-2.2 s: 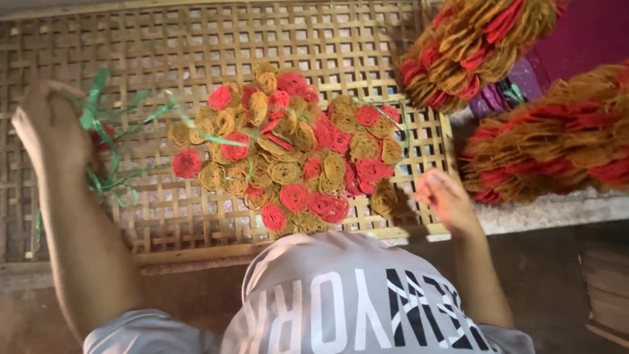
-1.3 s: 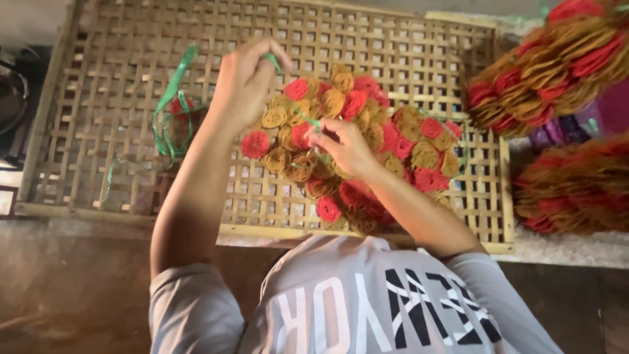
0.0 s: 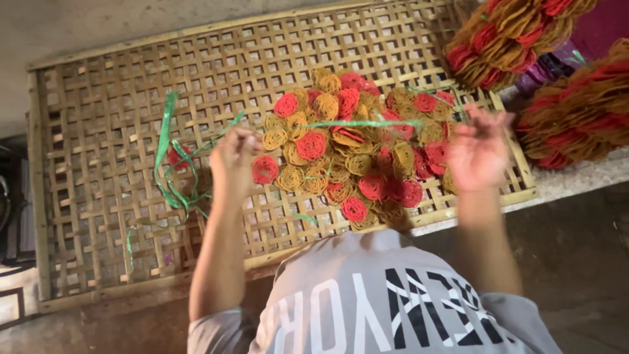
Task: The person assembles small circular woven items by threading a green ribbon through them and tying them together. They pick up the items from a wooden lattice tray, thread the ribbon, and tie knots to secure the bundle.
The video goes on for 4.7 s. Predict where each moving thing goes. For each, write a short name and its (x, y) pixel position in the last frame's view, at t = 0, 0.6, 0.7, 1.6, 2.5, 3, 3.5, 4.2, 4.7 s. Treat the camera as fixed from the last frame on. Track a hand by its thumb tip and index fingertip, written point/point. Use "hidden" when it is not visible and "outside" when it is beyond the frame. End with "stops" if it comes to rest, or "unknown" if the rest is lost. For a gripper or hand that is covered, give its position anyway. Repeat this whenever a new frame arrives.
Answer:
green ribbon strip: (359, 124) (241, 126) (258, 162) (425, 158) (449, 180) (480, 173) (583, 243) (489, 182) (491, 184)
tan woven disc: (451, 180) (451, 180) (451, 180) (451, 180) (451, 180) (451, 180) (446, 189) (392, 174) (403, 172)
left hand: (250, 137)/(256, 137) (249, 87)/(249, 87) (318, 86)/(317, 88) (388, 196)/(395, 188) (397, 136)/(411, 157) (475, 171)/(473, 156) (431, 195)/(459, 166) (378, 163)/(396, 150) (392, 167)/(400, 153)

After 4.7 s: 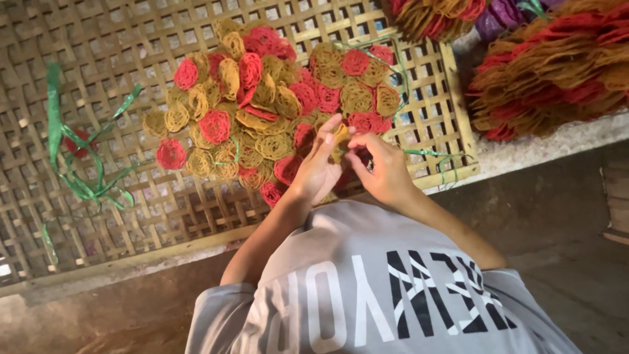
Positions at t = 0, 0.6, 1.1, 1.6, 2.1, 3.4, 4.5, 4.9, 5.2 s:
green ribbon strip: (425, 153) (433, 149) (432, 147) (440, 149) (412, 156) (460, 141) (465, 136) (464, 135) (459, 134)
tan woven disc: (340, 141) (352, 142) (357, 143) (372, 146) (391, 162) (444, 129) stops
tan woven disc: hidden hidden hidden hidden hidden (372, 141) (391, 142) (396, 154) (401, 141)
left hand: (328, 136)/(340, 118) (347, 141)/(349, 116) (348, 140)/(351, 117) (356, 149)/(368, 132) (380, 161)/(387, 153) (360, 128)/(385, 124) (377, 146)/(386, 136) (385, 156)/(388, 150) (385, 148)/(387, 144)
right hand: (350, 155)/(354, 144) (359, 150)/(362, 128) (360, 152)/(364, 129) (379, 143)/(379, 132) (398, 154)/(403, 145) (393, 150)/(398, 145) (394, 148)/(400, 136) (403, 156)/(403, 142) (414, 156)/(416, 148)

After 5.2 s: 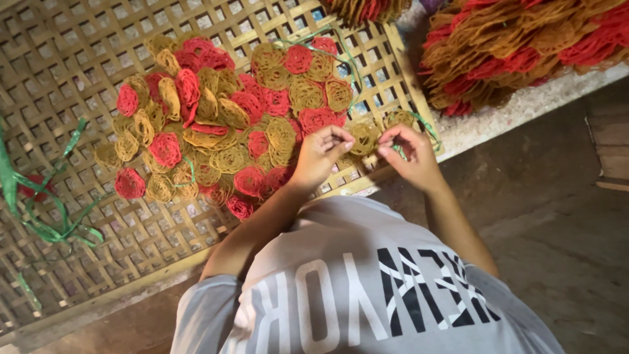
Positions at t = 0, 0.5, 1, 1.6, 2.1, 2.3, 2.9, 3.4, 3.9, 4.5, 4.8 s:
green ribbon strip: (421, 123) (415, 124) (422, 131) (400, 139) (387, 136) (385, 136) (425, 144) (414, 145) (384, 150) (407, 159) (420, 163)
tan woven disc: (364, 139) (347, 127) (352, 132) (370, 133) (397, 129) (397, 129) (397, 129) hidden hidden hidden hidden
tan woven disc: hidden hidden hidden hidden hidden (349, 148) (350, 137) (377, 139) hidden hidden hidden
tan woven disc: (307, 94) (307, 94) (307, 94) (307, 94) (307, 94) (307, 94) (307, 94) (307, 94) (311, 111) (315, 129) (327, 136)
left hand: (351, 146)/(353, 142) (340, 136)/(335, 118) (347, 141)/(343, 126) (355, 137)/(358, 134) (362, 152)/(365, 127) (346, 157)/(351, 134) (344, 145)/(352, 126) (379, 157)/(394, 143) (294, 106)/(295, 69) (301, 131)/(316, 106) (318, 144)/(329, 114)
right hand: (380, 150)/(381, 143) (380, 144)/(379, 138) (367, 144)/(367, 140) (390, 135)/(391, 131) (389, 135)/(384, 130) (392, 140)/(387, 133) (356, 147)/(359, 148) (412, 137)/(412, 121) (396, 138)/(388, 145) (348, 145)/(344, 143) (345, 145)/(347, 145)

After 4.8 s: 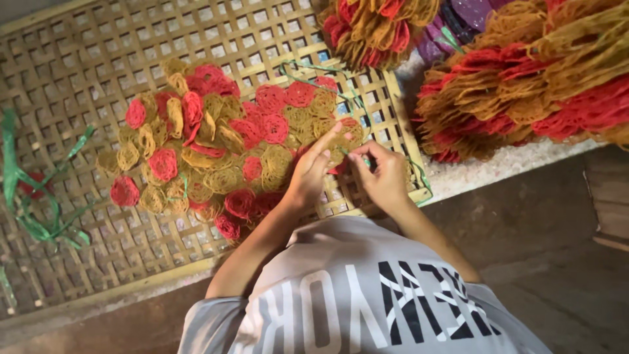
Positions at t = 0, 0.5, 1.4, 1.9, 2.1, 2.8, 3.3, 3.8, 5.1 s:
green ribbon strip: (423, 177) (424, 175) (392, 173) (427, 174) (424, 170) (425, 168) (420, 148) (398, 155) (425, 166)
tan woven disc: (336, 144) (347, 154) (389, 163) (379, 172) hidden hidden hidden hidden hidden
tan woven disc: hidden (327, 125) (327, 125) (318, 118) (340, 129) (347, 143) (393, 157) (377, 166) hidden
tan woven disc: hidden hidden hidden hidden hidden (313, 129) (313, 129) (309, 129) (350, 140)
left hand: (327, 151)/(340, 124) (340, 157)/(353, 134) (380, 166)/(388, 160) (320, 131)/(325, 115) (325, 137)/(337, 129) (343, 154)/(354, 126) (376, 173)/(388, 150) (313, 143)/(304, 111) (345, 153)/(353, 131)
right hand: (352, 154)/(355, 153) (354, 153)/(361, 149) (397, 167)/(395, 152) (376, 157)/(373, 158) (364, 152)/(362, 156) (359, 152)/(356, 159) (411, 147)/(407, 136) (400, 150)/(388, 150) (358, 147)/(364, 147)

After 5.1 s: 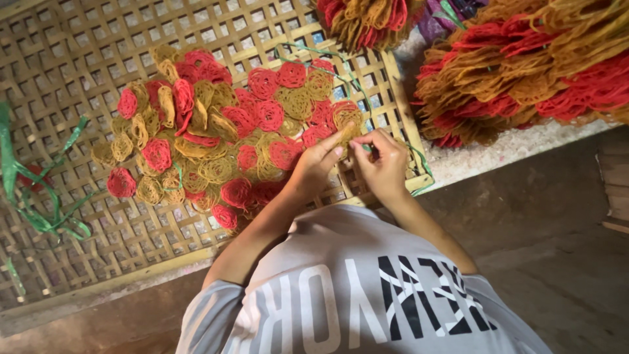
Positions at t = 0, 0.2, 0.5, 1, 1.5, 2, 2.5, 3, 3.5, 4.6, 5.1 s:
green ribbon strip: (423, 162) (424, 162) (423, 163) (378, 137) (421, 169) (422, 168) (420, 168) (420, 166) (420, 164) (366, 145) (375, 143)
tan woven disc: (345, 137) (345, 144) (350, 151) (364, 164) (364, 164) (364, 164) hidden hidden hidden hidden hidden
tan woven disc: (347, 116) (347, 116) (347, 116) (340, 115) (333, 114) (335, 134) (334, 142) (338, 144) (340, 147) (367, 161) (359, 158)
red woven disc: hidden hidden hidden hidden (331, 135) (324, 158) (320, 176) stops
left hand: (340, 149)/(349, 126) (340, 147)/(355, 138) (344, 149)/(349, 140) (359, 133)/(373, 121) (326, 122)/(337, 112) (326, 138)/(339, 127) (326, 144)/(337, 130) (331, 145)/(343, 129) (333, 146)/(345, 131) (351, 148)/(354, 128) (331, 178)/(342, 154)
right hand: (353, 143)/(359, 143) (354, 142)/(363, 138) (357, 151)/(361, 140) (380, 144)/(380, 138) (370, 143)/(371, 142) (352, 143)/(353, 139) (352, 147)/(352, 142) (351, 150)/(350, 143) (351, 148)/(354, 144) (391, 156)/(379, 148) (378, 146)/(378, 144)

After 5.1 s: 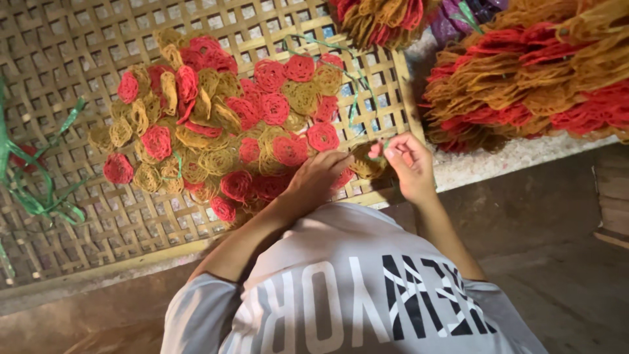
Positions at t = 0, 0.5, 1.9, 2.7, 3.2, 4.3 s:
green ribbon strip: (385, 148) (390, 133) (427, 168) stops
tan woven disc: hidden hidden (266, 60) (275, 31) stops
red woven disc: (341, 176) (341, 176) (341, 176) (337, 147) (354, 159) hidden
red woven disc: (322, 137) (322, 137) (322, 137) (322, 137) (322, 137) (336, 127)
left hand: (338, 180)/(351, 156) (345, 180)/(348, 150) (321, 171)/(331, 149) (327, 149)/(330, 143) (356, 159)/(360, 153) (325, 124)/(335, 113)
right hand: (388, 150)/(388, 149) (390, 138)/(390, 138) (378, 149)/(370, 151) (357, 161)/(360, 156) (367, 159)/(370, 142) (362, 149)/(362, 148)

